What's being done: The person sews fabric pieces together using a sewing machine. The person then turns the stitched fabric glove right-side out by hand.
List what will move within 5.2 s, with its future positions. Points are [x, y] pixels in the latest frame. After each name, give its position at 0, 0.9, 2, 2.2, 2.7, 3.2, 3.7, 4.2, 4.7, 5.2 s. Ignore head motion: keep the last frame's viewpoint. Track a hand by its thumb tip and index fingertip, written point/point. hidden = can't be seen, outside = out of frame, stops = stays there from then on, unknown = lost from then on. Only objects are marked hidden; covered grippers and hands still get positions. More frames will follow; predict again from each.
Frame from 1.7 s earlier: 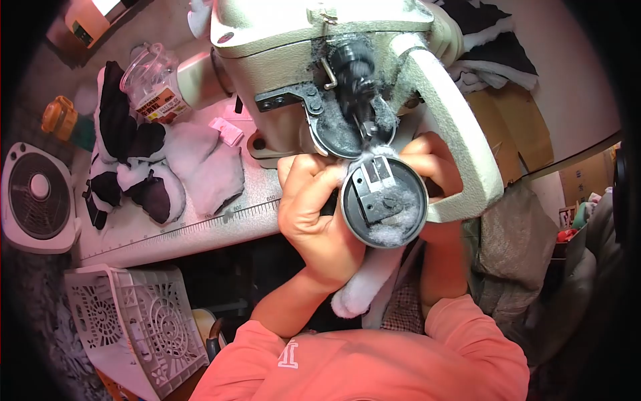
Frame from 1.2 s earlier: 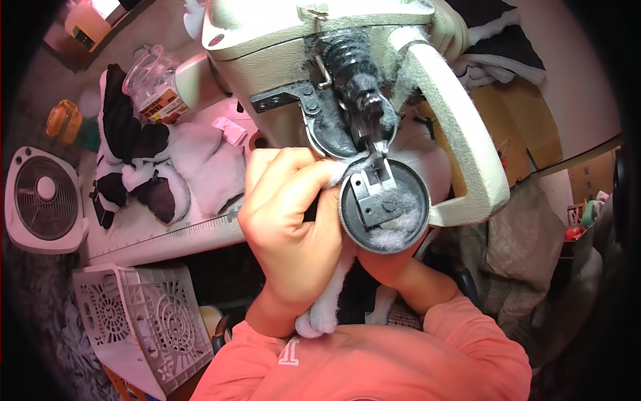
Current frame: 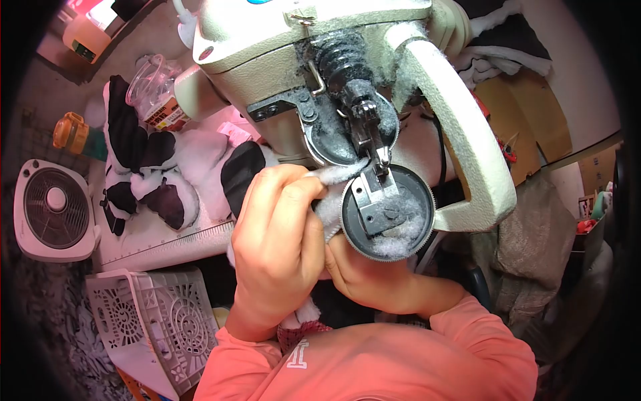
black and white fleece glove: [329, 206] [316, 200] [265, 238] [260, 245] [275, 252] [298, 270] [310, 243] [264, 271] [242, 276] [270, 265]
left hand: [305, 207]/[310, 191] [301, 186]/[293, 186] [288, 303]/[269, 298] [233, 205]/[182, 150] [238, 215]/[217, 197] [280, 248]/[272, 218] [259, 200]/[274, 185] [198, 244]/[230, 222] [263, 302]/[274, 245] [259, 290]/[269, 264]
right hand: [314, 244]/[313, 224] [298, 260]/[298, 247] [305, 291]/[294, 272] [300, 296]/[295, 278] [315, 300]/[278, 310] [287, 338]/[285, 334] [361, 294]/[329, 275] [282, 282]/[263, 271] [246, 254]/[241, 239] [282, 287]/[288, 252]

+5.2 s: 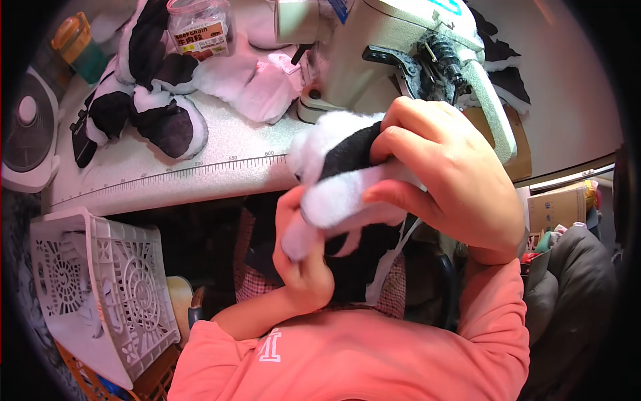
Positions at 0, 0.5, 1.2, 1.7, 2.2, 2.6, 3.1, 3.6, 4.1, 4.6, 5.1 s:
black and white fleece glove: [346, 180] [343, 176] [343, 175] [312, 184] [314, 189] [314, 190] [331, 183] [325, 171] [369, 180] [376, 172] [381, 169]
left hand: [307, 219]/[319, 192] [319, 171]/[294, 141] [313, 131]/[316, 151] [298, 171]/[296, 166] [256, 169]/[300, 174] [308, 175]/[310, 166] [307, 176]/[282, 182] [293, 166]/[270, 157] [349, 169]/[360, 100] [358, 146]/[365, 126] [369, 144]/[367, 128]
right hand: [373, 193]/[393, 156] [359, 188]/[365, 160] [357, 192]/[365, 176] [328, 188]/[340, 164] [328, 175]/[351, 161] [332, 175]/[355, 165] [372, 168]/[374, 148] [360, 149]/[360, 126] [365, 146]/[363, 130] [410, 146]/[413, 131] [411, 139]/[416, 123]

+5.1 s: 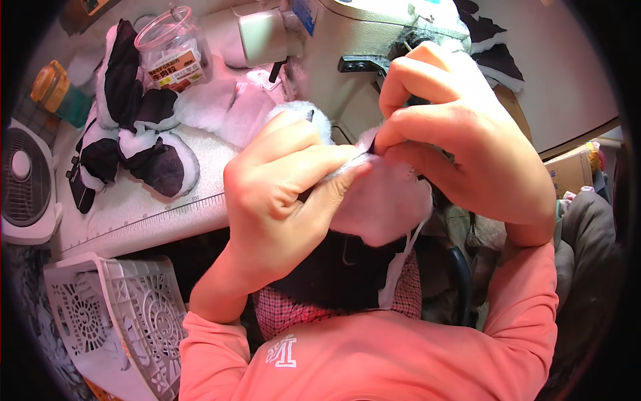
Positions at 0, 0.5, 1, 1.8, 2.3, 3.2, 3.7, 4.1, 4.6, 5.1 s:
black and white fleece glove: [371, 195] [372, 189] [387, 187] [402, 153] [394, 164] [380, 159] [368, 161] [368, 155] [372, 154] [382, 151]
left hand: [355, 168]/[350, 153] [358, 162]/[348, 148] [370, 159]/[364, 140] [388, 140]/[400, 117] [403, 133]/[412, 117] [372, 156]/[371, 150] [353, 138]/[354, 131] [349, 127]/[357, 130] [374, 140]/[362, 131] [358, 134]/[356, 125]
right hand: [400, 156]/[403, 141] [400, 145]/[401, 135] [399, 136]/[405, 128] [390, 212]/[388, 195] [424, 159]/[439, 145] [401, 188]/[397, 160] [385, 136]/[380, 122] [383, 128]/[379, 117] [375, 120]/[379, 109] [538, 102]/[502, 85]

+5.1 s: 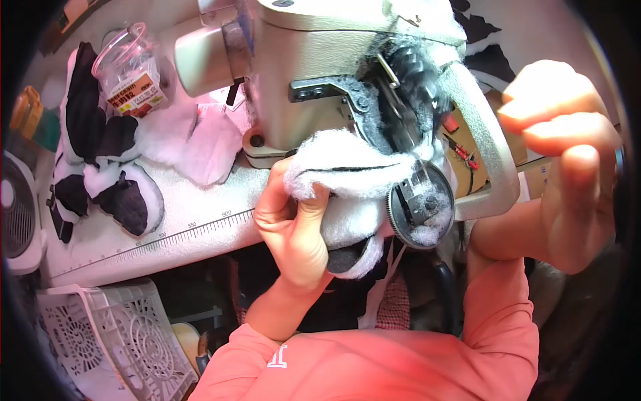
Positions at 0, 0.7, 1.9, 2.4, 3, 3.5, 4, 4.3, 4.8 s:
black and white fleece glove: [351, 195] [384, 165] [370, 175] [358, 178] [322, 187] [346, 172] [337, 183] [347, 188] [343, 190]
left hand: [320, 177]/[319, 163] [384, 181]/[372, 174] [364, 183]/[378, 161] [358, 179]/[376, 159] [341, 202]/[364, 188] [361, 185]/[350, 181] [366, 190]/[369, 183] [356, 185]/[348, 181] [347, 180]/[340, 177]
right hand: [572, 170]/[524, 135] [519, 160]/[507, 159] [347, 228]/[374, 188] [306, 243]/[308, 211] [309, 236]/[310, 209] [302, 241]/[305, 211] [312, 236]/[311, 208] [310, 242]/[309, 217] [307, 243]/[305, 217]

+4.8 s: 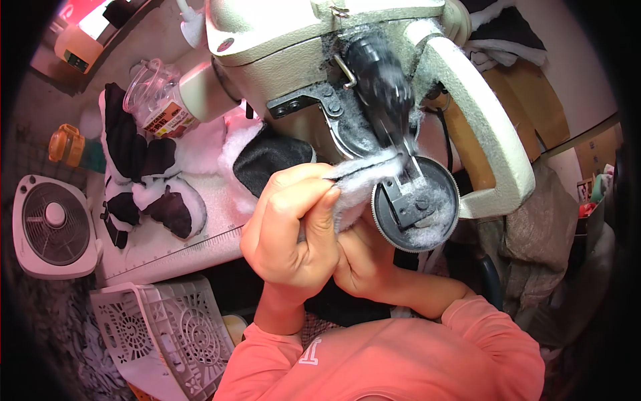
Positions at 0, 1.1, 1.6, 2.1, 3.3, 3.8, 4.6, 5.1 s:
black and white fleece glove: [346, 190] [337, 206] [342, 204] [316, 203] [285, 245] [255, 278] [266, 281] [212, 309]
left hand: [336, 183]/[323, 182] [331, 205]/[321, 202] [328, 213]/[322, 202] [306, 195]/[297, 191] [245, 160]/[247, 150] [209, 259]/[225, 275] [229, 236]/[233, 238] [203, 318]/[194, 295]
right hand: [323, 240]/[320, 216] [320, 241]/[329, 235] [321, 244]/[327, 229] [306, 242]/[312, 202] [329, 301]/[309, 287] [272, 304]/[273, 289] [294, 308]/[297, 291] [228, 306]/[218, 302]

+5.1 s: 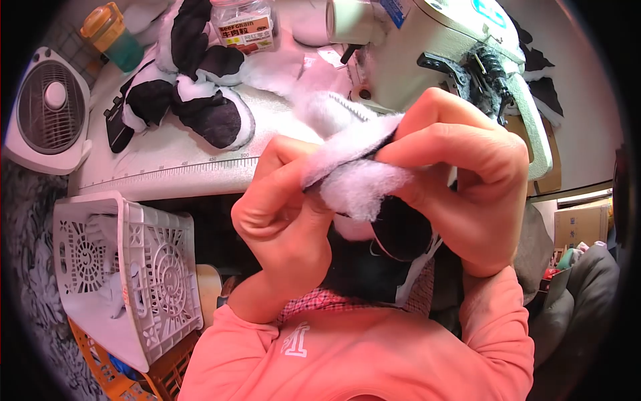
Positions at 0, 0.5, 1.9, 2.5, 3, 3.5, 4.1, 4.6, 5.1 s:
black and white fleece glove: [363, 180] [369, 181] [394, 190] [434, 200] [437, 187] [451, 183] [456, 158] [446, 161] [459, 137]
left hand: [339, 194]/[341, 161] [340, 200]/[342, 184] [352, 176]/[379, 99] [412, 165]/[412, 145] [416, 155]/[416, 146] [438, 152]/[436, 130] [444, 139]/[452, 126] [465, 131]/[477, 119] [457, 135]/[461, 123]
right hand: [379, 182]/[386, 168] [378, 192]/[397, 173] [385, 154]/[398, 146] [450, 157]/[462, 140] [464, 146]/[472, 136] [466, 133]/[477, 130] [484, 203]/[485, 184] [426, 180]/[433, 161] [512, 181]/[515, 169]

